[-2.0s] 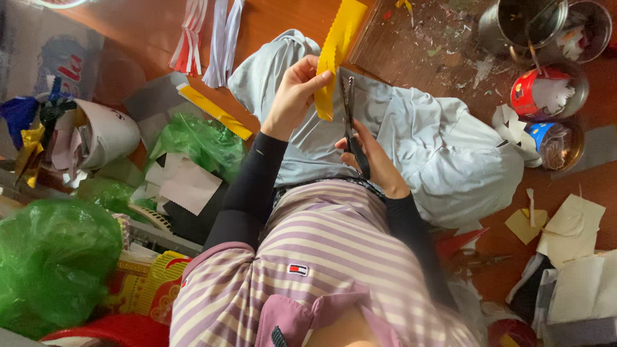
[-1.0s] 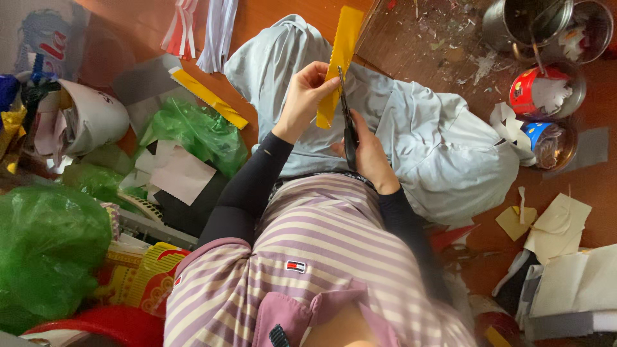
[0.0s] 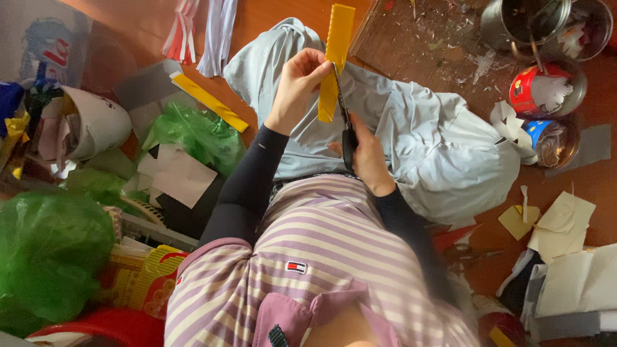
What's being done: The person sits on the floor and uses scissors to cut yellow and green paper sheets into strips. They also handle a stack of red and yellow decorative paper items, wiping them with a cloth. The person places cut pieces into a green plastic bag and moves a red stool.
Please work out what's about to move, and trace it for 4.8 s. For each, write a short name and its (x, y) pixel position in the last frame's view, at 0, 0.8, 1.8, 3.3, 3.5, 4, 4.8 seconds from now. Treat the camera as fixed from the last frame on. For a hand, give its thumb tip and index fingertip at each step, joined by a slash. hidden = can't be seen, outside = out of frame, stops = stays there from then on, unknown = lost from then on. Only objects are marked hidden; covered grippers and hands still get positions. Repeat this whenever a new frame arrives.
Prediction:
yellow paper strip: (335, 58) (309, 49) (200, 98) outside outside (126, 29) hidden
yellow paper strip with white tip: (209, 101) (209, 101) (186, 109) outside outside (114, 34) hidden
black-handled scissors: (345, 120) (361, 123) (373, 99) (370, 101) (367, 105) (374, 103) hidden
left hand: (327, 64)/(326, 63) (302, 56)/(307, 56) (214, 105)/(193, 115) (156, 10)/outside (163, 18)/outside (165, 9)/outside (310, 108)/(304, 94)
right hand: (330, 145)/(349, 112) (366, 117)/(356, 117) (359, 112)/(370, 93) (364, 112)/(360, 117) (361, 113)/(357, 116) (372, 113)/(371, 106) (461, 119)/(472, 113)

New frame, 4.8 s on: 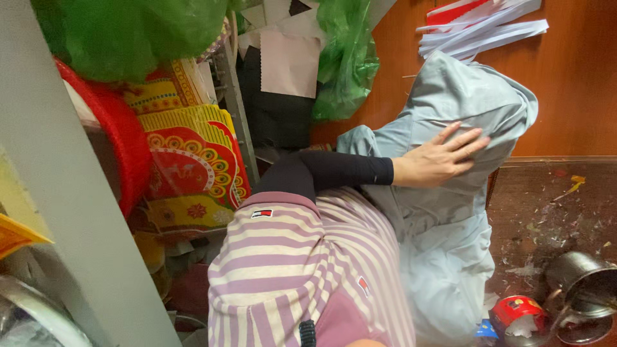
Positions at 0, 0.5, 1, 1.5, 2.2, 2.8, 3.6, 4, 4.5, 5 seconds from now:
green plastic bag of paper scraps: (337, 58) (337, 58) (362, 88) (359, 68) (362, 61) (367, 74) (346, 71) (349, 65) (375, 83) (574, 243)
pale pink paper square: (289, 64) (289, 64) (289, 64) (289, 64) (289, 64) (289, 64) (289, 64) (289, 64) (316, 38) (589, 167)
black paper sheet: (278, 111) (278, 111) (278, 111) (278, 111) (278, 111) (278, 111) (278, 111) (278, 111) (364, 133) (463, 158)
stack of grey and white paper scraps: (280, 21) (280, 21) (280, 21) (280, 21) (280, 21) (280, 21) (280, 21) (280, 21) (349, 30) outside
left hand: (453, 172)/(467, 162) (452, 169)/(467, 160) (389, 53)/(386, 31) (385, 94)/(388, 89) (385, 55)/(385, 33) (410, 77)/(418, 48) (267, 17)/outside (268, 15)/(236, 7) outside outside/(602, 4)
right hand: (494, 299)/(497, 300) (486, 301)/(491, 302) (466, 299)/(472, 297) (453, 277)/(459, 274) (457, 274)/(461, 272) (458, 271)/(462, 269) (428, 193)/(439, 178) (337, 123)/(343, 88) (342, 143)/(341, 110) (488, 281)/(484, 259)

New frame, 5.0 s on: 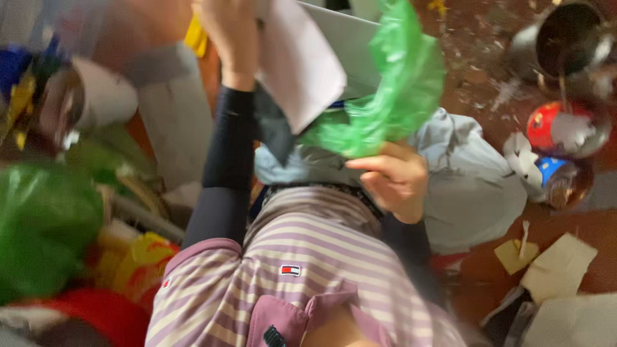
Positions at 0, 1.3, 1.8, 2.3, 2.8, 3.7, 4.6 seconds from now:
green plastic bag of paper scraps: (386, 87) (516, 113) (516, 113) (516, 113) (478, 110) (492, 101) (482, 105)
pale pink paper square: (301, 63) (464, 145) (452, 151) (474, 134) (511, 103) (521, 63) (511, 69)
black paper sheet: (277, 130) (427, 161) (437, 142) (477, 123) (498, 104) (508, 69) (500, 80)
stack of grey and white paper scraps: (347, 48) (552, 80) (552, 80) (552, 80) (484, 74) (485, 68) (479, 74)
left hand: outside (397, 130)/(406, 118) (398, 115)/(397, 106) (426, 105)/(436, 88) (437, 57)/(439, 37) (410, 74)/(451, 30) (409, 73)/(446, 43)
right hand: (365, 174)/(359, 162) (482, 145)/(497, 138) (458, 142)/(463, 139) (452, 143)/(458, 130) (496, 130)/(501, 119) (445, 106)/(445, 92) (443, 112)/(470, 83)

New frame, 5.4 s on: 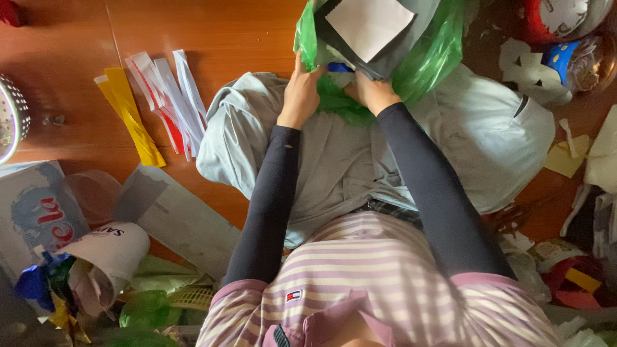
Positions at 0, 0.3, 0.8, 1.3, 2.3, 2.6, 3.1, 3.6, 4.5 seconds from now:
green plastic bag of paper scraps: (381, 63) (380, 65) (380, 68) (382, 67) (381, 71) (386, 75) (390, 56) (321, 85) (295, 169)
pale pink paper square: (370, 23) (374, 18) hidden hidden hidden (384, 8) (379, 19) (334, 57) hidden
black paper sheet: (374, 39) (380, 34) (433, 14) (431, 13) (406, 20) (381, 33) (371, 49) hidden hidden
stack of grey and white paper scraps: (357, 53) (359, 49) (385, 22) (378, 18) (375, 29) (355, 47) (321, 23) (338, 79) hidden
left hand: (310, 87)/(325, 70) (314, 87)/(320, 85) (346, 99)/(359, 95) (329, 81)/(332, 68) (367, 88)/(356, 93) (365, 105)/(344, 101) (325, 73)/(288, 31) (254, 99)/(245, 95) (343, 112)/(328, 81)
right hand: (348, 83)/(356, 72) (367, 61)/(366, 56) (408, 27)/(407, 24) (405, 20)/(406, 15) (406, 34)/(407, 24) (404, 73)/(415, 69) (427, 24)/(429, 21) (448, 7)/(444, 9) (366, 164)/(353, 142)

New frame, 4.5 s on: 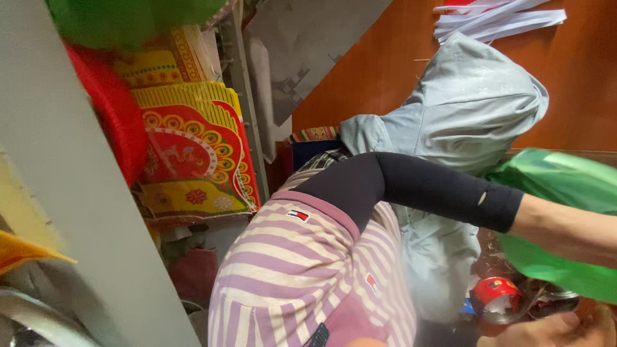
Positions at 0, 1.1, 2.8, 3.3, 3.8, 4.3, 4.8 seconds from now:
green plastic bag of paper scraps: (559, 217) (319, 33) (511, 154) stops
shiny green foil sheet: hidden hidden hidden hidden (571, 37) (538, 228) (527, 240)
left hand: outside (384, 13)/(363, 22) unknown
right hand: (558, 290)/(595, 292) (487, 269)/(502, 262) (437, 238)/(449, 232) (436, 233)/(448, 228) (471, 208)/(478, 196) (499, 252)/(518, 258) (506, 256)/(526, 266)

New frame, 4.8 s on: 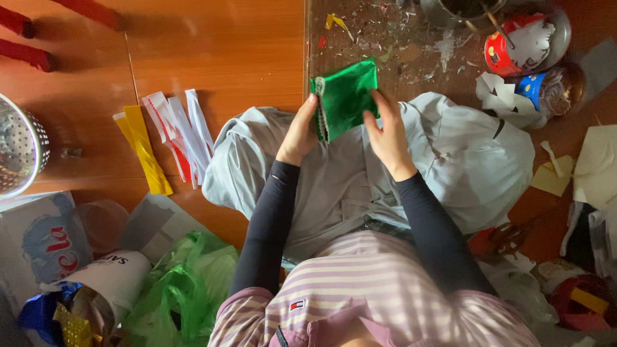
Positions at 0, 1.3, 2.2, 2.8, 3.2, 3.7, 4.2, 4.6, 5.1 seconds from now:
shiny green foil sheet: (345, 98) (353, 81) (318, 99) (279, 114) (274, 123) (272, 114) (224, 44) (294, 61) (263, 41)
left hand: (312, 96)/(331, 89) (325, 110)/(325, 81) (231, 106)/(219, 92) (299, 152)/(305, 128) (306, 147)/(309, 136) (313, 140)/(311, 125) (258, 64)/(258, 64) (295, 81)/(296, 77) (276, 73)/(278, 71)
right hand: (366, 112)/(374, 89) (368, 107)/(371, 98) (374, 96)/(370, 94) (348, 113)/(343, 102) (374, 89)/(361, 106) (340, 104)/(348, 111) (456, 125)/(468, 108) (443, 229)/(443, 221) (438, 236)/(446, 226)

